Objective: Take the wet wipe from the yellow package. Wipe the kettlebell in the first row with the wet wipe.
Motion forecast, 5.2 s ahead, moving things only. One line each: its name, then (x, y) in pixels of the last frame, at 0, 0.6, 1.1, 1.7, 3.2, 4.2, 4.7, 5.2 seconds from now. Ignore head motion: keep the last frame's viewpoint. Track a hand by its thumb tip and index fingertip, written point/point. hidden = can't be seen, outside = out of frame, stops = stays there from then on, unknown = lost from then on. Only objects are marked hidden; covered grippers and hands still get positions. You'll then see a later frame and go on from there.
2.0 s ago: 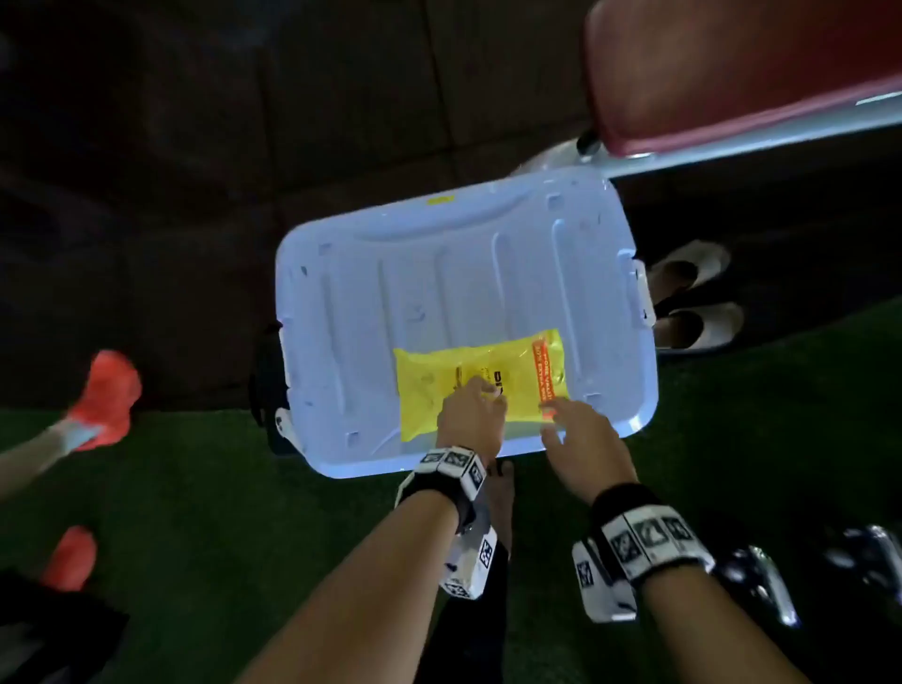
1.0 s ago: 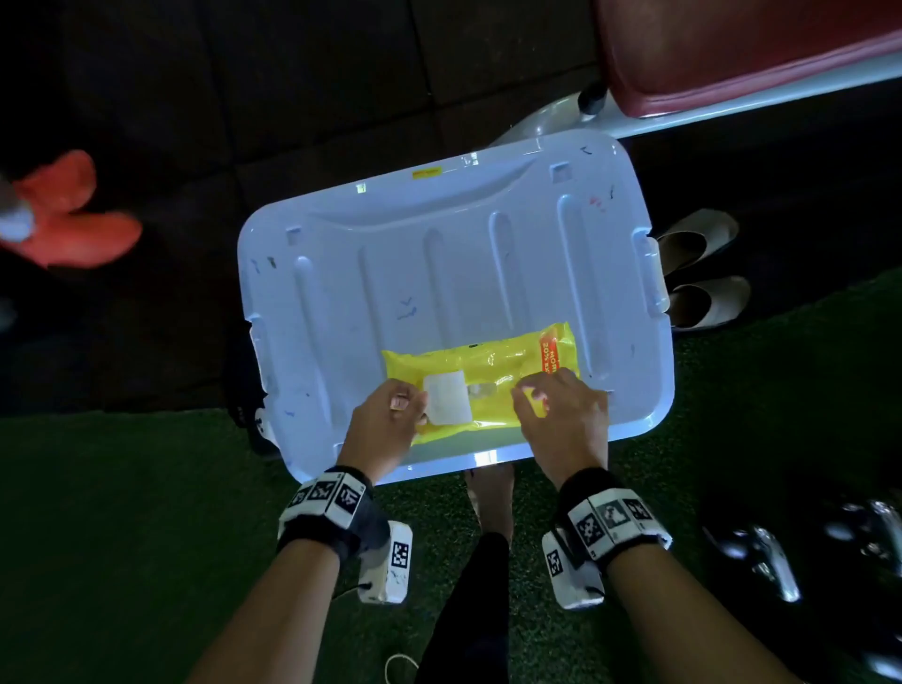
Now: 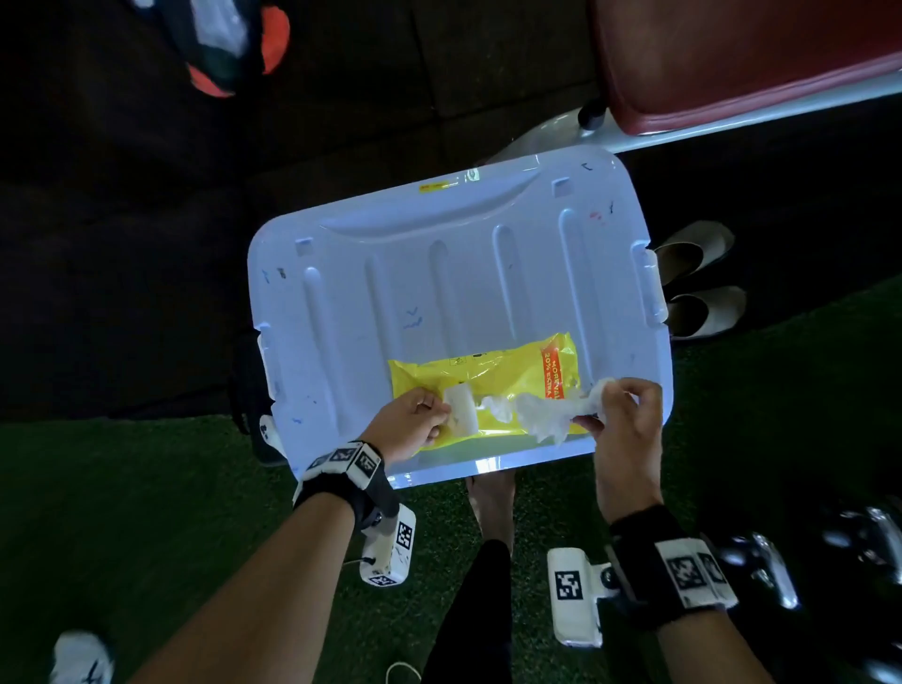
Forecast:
white wet wipe: (555, 412) (530, 421) (546, 436) (565, 454) (808, 596) (803, 599) (797, 603) (735, 578)
small black kettlebell with chrome handle: (747, 564) (747, 564) (747, 564) (747, 564) (742, 545) (749, 556) (752, 563) (753, 564)
left hand: (450, 406)/(444, 415) (493, 389)/(492, 397) (480, 391)/(479, 395) (520, 409)/(521, 406) (740, 563)/(751, 529) (738, 561)/(738, 545) (738, 562)/(739, 551) (724, 547)/(706, 544)
right hand: (615, 384)/(615, 389) (538, 414)/(527, 390) (513, 437)/(495, 393) (555, 433)/(559, 408) (811, 602)/(820, 593) (772, 612)/(801, 599) (767, 611)/(798, 609) (732, 589)/(736, 584)

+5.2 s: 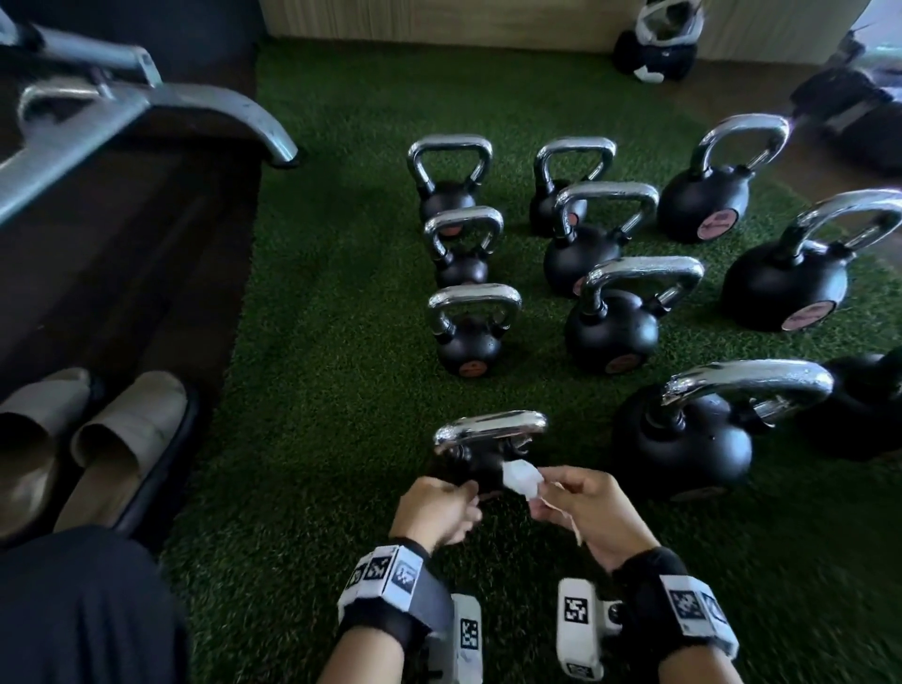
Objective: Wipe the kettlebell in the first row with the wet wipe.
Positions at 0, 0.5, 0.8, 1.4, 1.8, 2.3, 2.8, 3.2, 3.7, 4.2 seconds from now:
white wet wipe: (523, 479) (516, 476) (454, 439) (463, 427) (453, 430) (446, 454) (463, 405) (461, 401) (470, 386) (489, 476)
small black kettlebell with chrome handle: (486, 456) (486, 456) (493, 453) (492, 451) (493, 453) (491, 451) (485, 447) (486, 447) (486, 445) (495, 434)
left hand: (479, 481)/(480, 505) (497, 470)/(518, 469) (428, 438)/(433, 429) (452, 445)/(451, 424) (432, 433)/(436, 417) (451, 467)/(442, 452) (466, 405)/(466, 415) (465, 401)/(467, 409) (471, 383)/(462, 367) (498, 471)/(495, 463)
right hand: (540, 488)/(530, 480) (507, 476)/(540, 465) (524, 464)/(541, 445) (497, 447)/(506, 440) (498, 447)/(505, 440) (496, 449)/(509, 436) (513, 511)/(507, 501) (488, 456)/(497, 431) (493, 452)/(502, 427) (489, 456)/(496, 431)

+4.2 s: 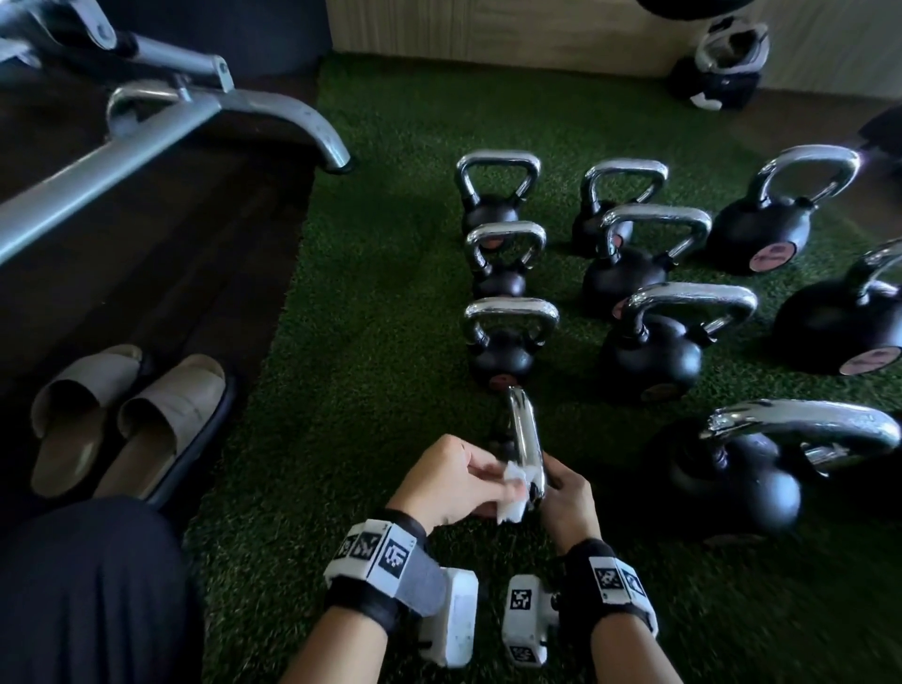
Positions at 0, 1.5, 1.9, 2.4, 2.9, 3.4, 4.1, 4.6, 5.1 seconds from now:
white wet wipe: (513, 492) (544, 392) (538, 417) (526, 403) (528, 377) (510, 404) (486, 432) (469, 451) (514, 425)
small black kettlebell with chrome handle: (520, 451) (512, 458) (515, 460) (508, 455) (507, 445) (500, 435) (498, 437) (501, 450) (501, 450)
left hand: (523, 489)/(519, 480) (492, 481)/(491, 427) (536, 492)/(499, 432) (518, 497)/(504, 423) (517, 489)/(499, 434) (517, 481)/(523, 398) (510, 488)/(508, 458) (501, 505)/(505, 444) (498, 504)/(520, 442)
right hand: (513, 472)/(522, 448) (544, 394)/(551, 402) (536, 428)/(538, 438) (519, 412)/(515, 405) (530, 389)/(529, 378) (512, 418)/(511, 404) (502, 447)/(494, 438) (492, 464)/(483, 456) (509, 439)/(500, 430)

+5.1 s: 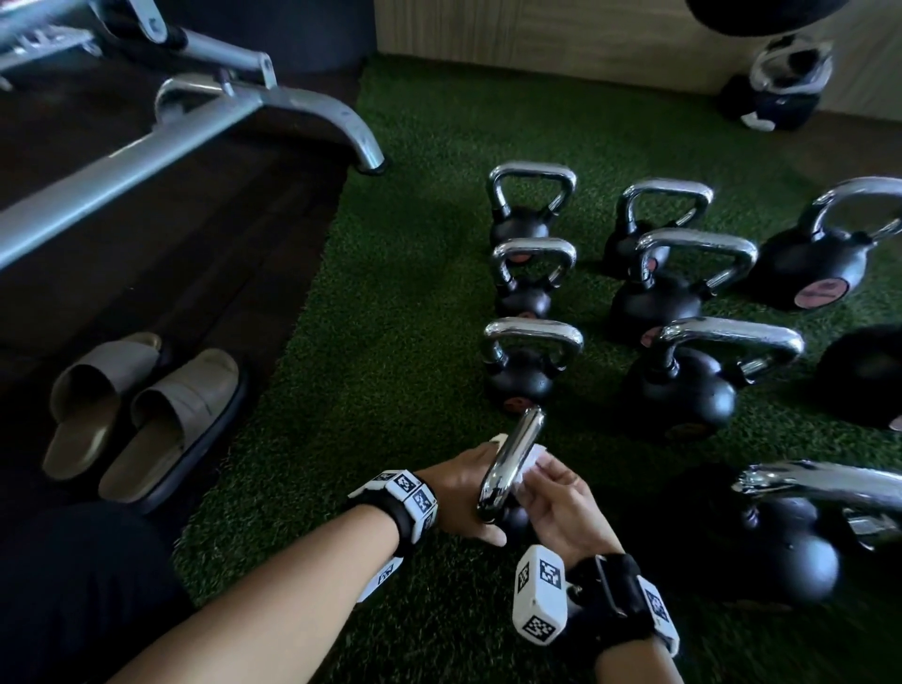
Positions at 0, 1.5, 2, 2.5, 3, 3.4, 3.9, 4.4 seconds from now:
white wet wipe: (526, 457) (536, 501) (535, 503) (584, 467) (624, 338) (578, 316) (540, 321) (571, 335)
small black kettlebell with chrome handle: (510, 477) (507, 486) (506, 470) (521, 487) stops
left hand: (502, 537)/(531, 472) (486, 477)/(518, 450) (497, 432)/(524, 419) (489, 486)/(474, 463) (459, 384)/(465, 369) (474, 389)/(466, 360) (525, 385)/(495, 361) (529, 382)/(511, 360)
right hand: (520, 473)/(510, 459) (527, 500)/(525, 485) (494, 520)/(511, 502) (575, 478)/(564, 453) (616, 347)/(600, 329) (570, 323)/(568, 307) (546, 331)/(537, 326) (577, 336)/(568, 320)

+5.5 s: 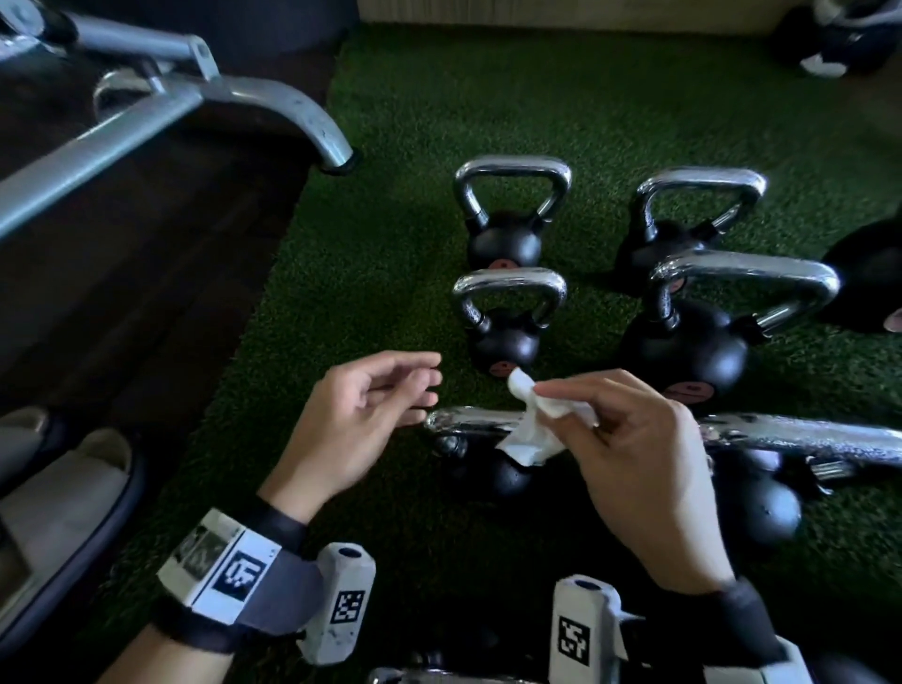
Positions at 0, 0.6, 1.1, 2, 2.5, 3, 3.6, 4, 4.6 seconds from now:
white wet wipe: (537, 423) (486, 391) (462, 410) (438, 432) (471, 391) (482, 351) (486, 463) (488, 498) (500, 405)
small black kettlebell with chrome handle: (488, 451) (488, 451) (498, 459) (498, 452) (490, 443) (489, 442) (500, 435) (496, 438) (497, 451)
left hand: (424, 375)/(439, 361) (462, 384)/(473, 355) (450, 417)/(464, 392) (445, 439)/(443, 425) (472, 404)/(472, 389) (472, 376)/(476, 359) (479, 456)/(483, 440) (486, 500)/(492, 473) (474, 419)/(480, 379)
right hand: (546, 411)/(535, 396) (567, 438)/(558, 371) (514, 471)/(532, 453) (522, 479)/(537, 468) (499, 452)/(514, 405) (492, 451)/(502, 412) (496, 452)/(506, 413) (499, 453)/(509, 414) (521, 426)/(520, 382)

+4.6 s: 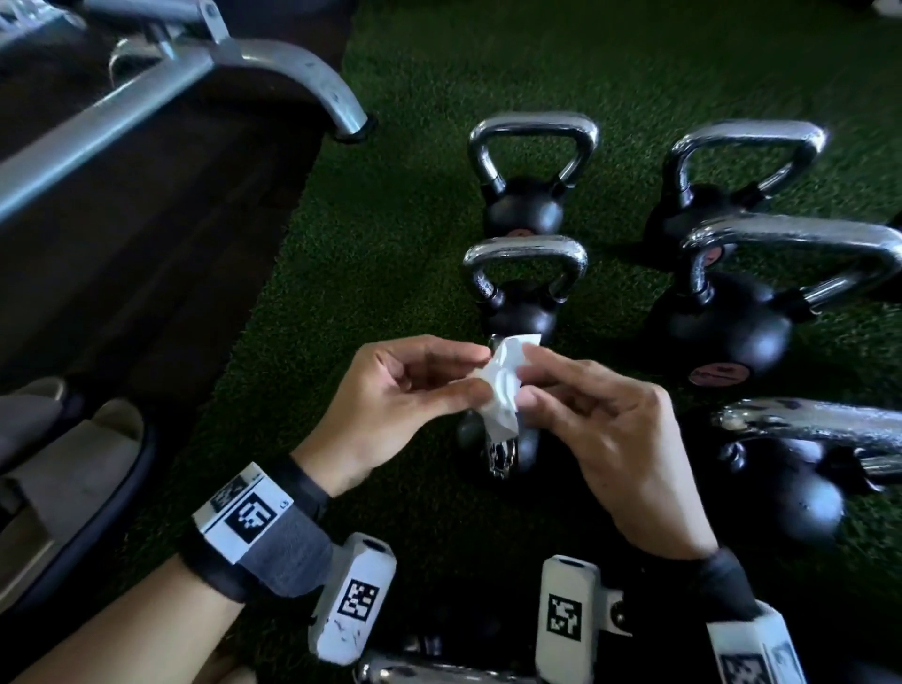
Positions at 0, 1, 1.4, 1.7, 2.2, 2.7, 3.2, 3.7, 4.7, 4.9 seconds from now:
white wet wipe: (505, 384) (523, 370) (521, 364) (516, 338) (491, 357) (483, 423) (499, 436) (498, 423) (512, 374) (478, 374)
small black kettlebell with chrome handle: (500, 433) (505, 420) (500, 415) (496, 400) (490, 397) (477, 390) (491, 408) (489, 414) (494, 422) (498, 419)
left hand: (476, 399)/(484, 355) (540, 475)/(491, 379) (516, 478)/(495, 383) (516, 464)/(500, 386) (512, 458)/(509, 395) (504, 456)/(490, 436) (504, 475)/(504, 457) (502, 484)/(503, 431) (500, 490)/(505, 379) (500, 486)/(500, 375)
right hand: (528, 407)/(528, 359) (517, 368)/(517, 357) (517, 347)/(520, 336) (517, 329)/(518, 313) (498, 357)/(493, 334) (478, 421)/(480, 405) (489, 419)/(477, 411) (490, 423)/(471, 406) (507, 376)/(519, 372) (516, 360)/(524, 365)

